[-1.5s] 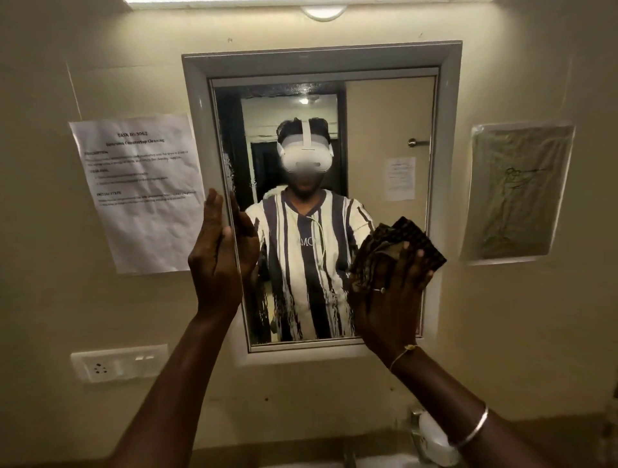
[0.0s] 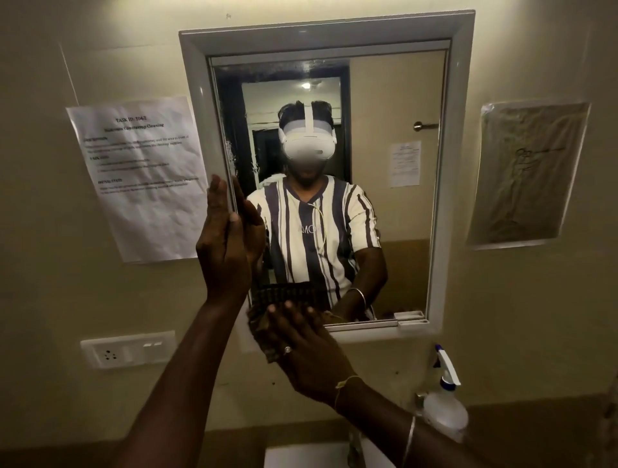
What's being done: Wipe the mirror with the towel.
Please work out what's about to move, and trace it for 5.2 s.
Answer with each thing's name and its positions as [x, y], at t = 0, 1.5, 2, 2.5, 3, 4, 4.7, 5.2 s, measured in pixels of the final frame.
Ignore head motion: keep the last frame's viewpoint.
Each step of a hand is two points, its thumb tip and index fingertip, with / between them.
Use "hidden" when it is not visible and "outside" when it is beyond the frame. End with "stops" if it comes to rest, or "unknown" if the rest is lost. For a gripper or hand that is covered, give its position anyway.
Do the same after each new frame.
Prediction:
dark checkered towel: [280, 320] [248, 335] [214, 198] [197, 89] [230, 41] [449, 87] [427, 299] [406, 341]
left hand: [233, 215]/[218, 183] [202, 231]/[202, 202] [189, 237]/[182, 209] [207, 184]/[185, 158] [230, 179]/[204, 154] [258, 209]/[231, 179] [293, 275]/[274, 247] [308, 331]/[293, 301]
right hand: [279, 356]/[266, 320] [266, 371]/[236, 346] [218, 242]/[197, 206] [198, 139]/[176, 94] [233, 89]/[211, 35] [428, 125]/[468, 74] [418, 330]/[428, 297] [388, 365]/[416, 335]

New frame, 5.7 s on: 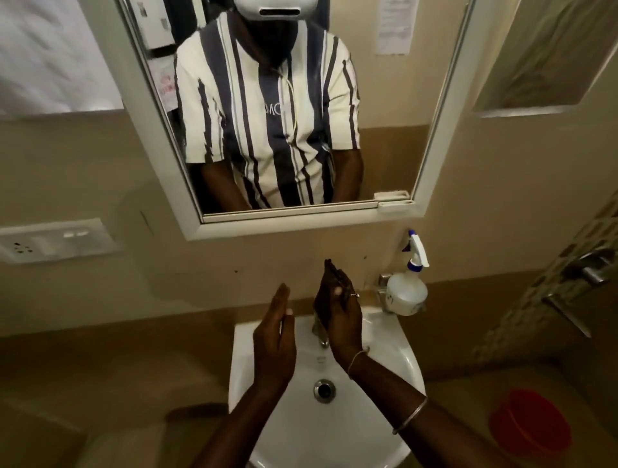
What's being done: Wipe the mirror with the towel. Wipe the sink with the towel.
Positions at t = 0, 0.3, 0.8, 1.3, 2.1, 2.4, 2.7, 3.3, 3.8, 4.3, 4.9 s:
dark checkered towel: [329, 288] [339, 289] [313, 309] [318, 335] [325, 335] [326, 343] [303, 375] [292, 329] [252, 335] [288, 330] [253, 340]
left hand: [290, 309]/[285, 285] [299, 345]/[304, 336] [305, 335]/[313, 332] [308, 341]/[315, 340] [302, 353]/[306, 352] [304, 357]/[312, 355] [298, 368]/[303, 369] [260, 340]/[262, 331] [229, 355]/[231, 343] [236, 367]/[232, 354] [227, 370]/[229, 362]
right hand: [331, 286]/[333, 269] [337, 296]/[338, 279] [314, 328]/[311, 302] [323, 359]/[315, 333] [325, 370]/[314, 327] [323, 388]/[308, 347] [302, 390]/[296, 364] [273, 357]/[279, 342] [234, 358]/[240, 332] [280, 352]/[283, 322] [235, 367]/[242, 337]

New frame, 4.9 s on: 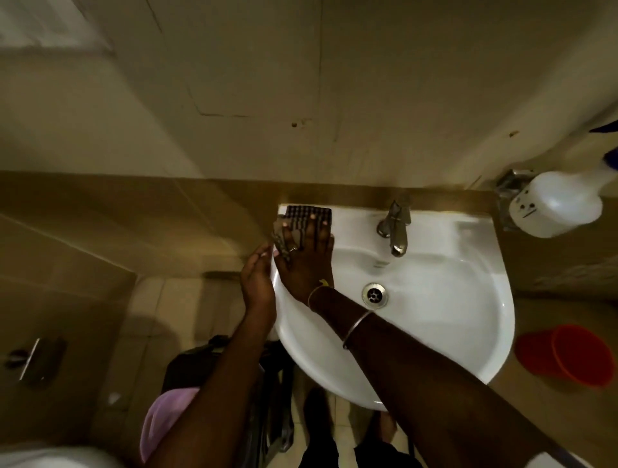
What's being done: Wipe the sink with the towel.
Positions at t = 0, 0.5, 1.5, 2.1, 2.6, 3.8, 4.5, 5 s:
dark checkered towel: [303, 227] [281, 266] [299, 355] [391, 394] [433, 390] [487, 285] [424, 233] [450, 236]
left hand: [269, 257]/[272, 248] [261, 289]/[261, 273] [289, 369]/[285, 348] [371, 380]/[372, 354] [398, 386]/[401, 363] [472, 374]/[464, 352] [422, 331]/[417, 313] [390, 317]/[383, 293]
right hand: [279, 254]/[290, 221] [266, 297]/[267, 265] [310, 397]/[290, 364] [381, 433]/[365, 409] [428, 408]/[418, 385] [492, 301]/[486, 268] [405, 254]/[417, 223] [447, 256]/[452, 227]

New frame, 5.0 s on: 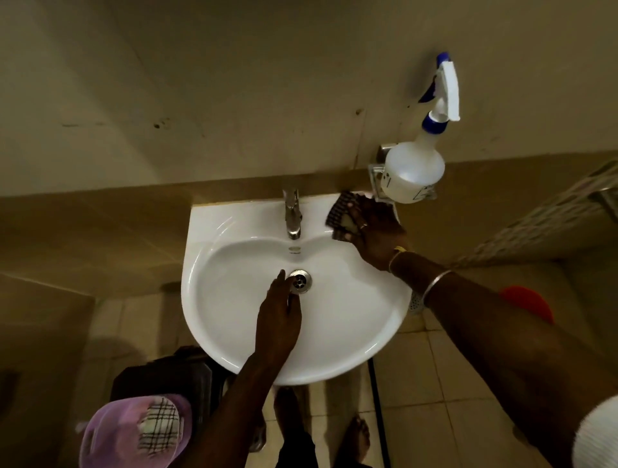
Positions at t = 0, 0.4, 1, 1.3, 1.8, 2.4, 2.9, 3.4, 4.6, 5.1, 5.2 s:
dark checkered towel: [350, 214] [333, 211] [367, 212] [350, 223] [254, 238] [275, 260] [330, 253] [359, 271] [246, 329] [271, 293] [276, 287]
left hand: [292, 297]/[287, 275] [276, 298]/[280, 279] [265, 244]/[263, 226] [249, 246]/[247, 228] [218, 253]/[220, 236] [226, 265]/[228, 243] [257, 270]/[257, 248] [284, 308]/[288, 285] [210, 295]/[215, 280] unknown
right hand: [348, 233]/[353, 206] [320, 226]/[334, 203] [359, 228]/[376, 209] [334, 238]/[355, 219] [243, 260]/[248, 233] [303, 276]/[275, 257] [354, 264]/[329, 249] [360, 294]/[355, 270] [205, 348]/[240, 319] unknown

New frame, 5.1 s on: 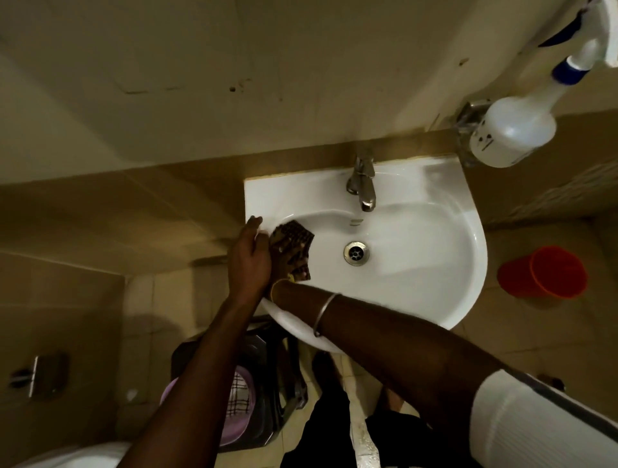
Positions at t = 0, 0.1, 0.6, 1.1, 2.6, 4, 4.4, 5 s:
dark checkered towel: [341, 268] [344, 261] [362, 228] [379, 225] [390, 257] [413, 318] [366, 337] [271, 281]

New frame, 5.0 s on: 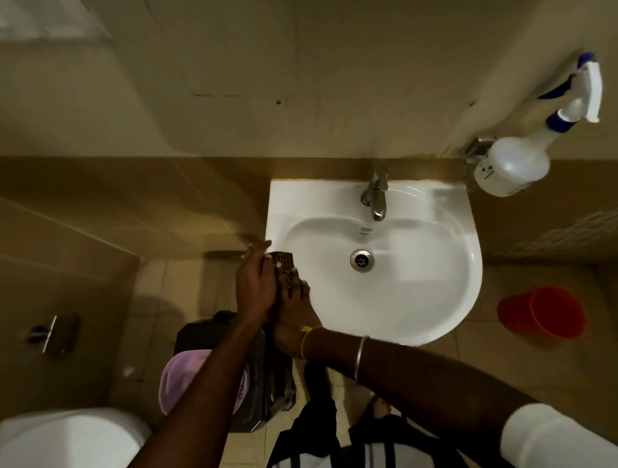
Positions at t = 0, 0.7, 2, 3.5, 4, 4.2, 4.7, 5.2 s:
dark checkered towel: [283, 271] [281, 196] [405, 201] [457, 306] [379, 336] [350, 321] [274, 283] [285, 216]
left hand: [266, 256]/[272, 242] [257, 248]/[261, 233] [322, 256]/[325, 238] [351, 298]/[358, 283] [325, 287]/[333, 273] [303, 280]/[310, 266] [249, 274]/[255, 260] [255, 261]/[254, 246]
right hand: [264, 311]/[277, 267] [262, 219]/[261, 204] [420, 219]/[400, 190] [425, 322]/[433, 309] [344, 347]/[367, 328] unknown

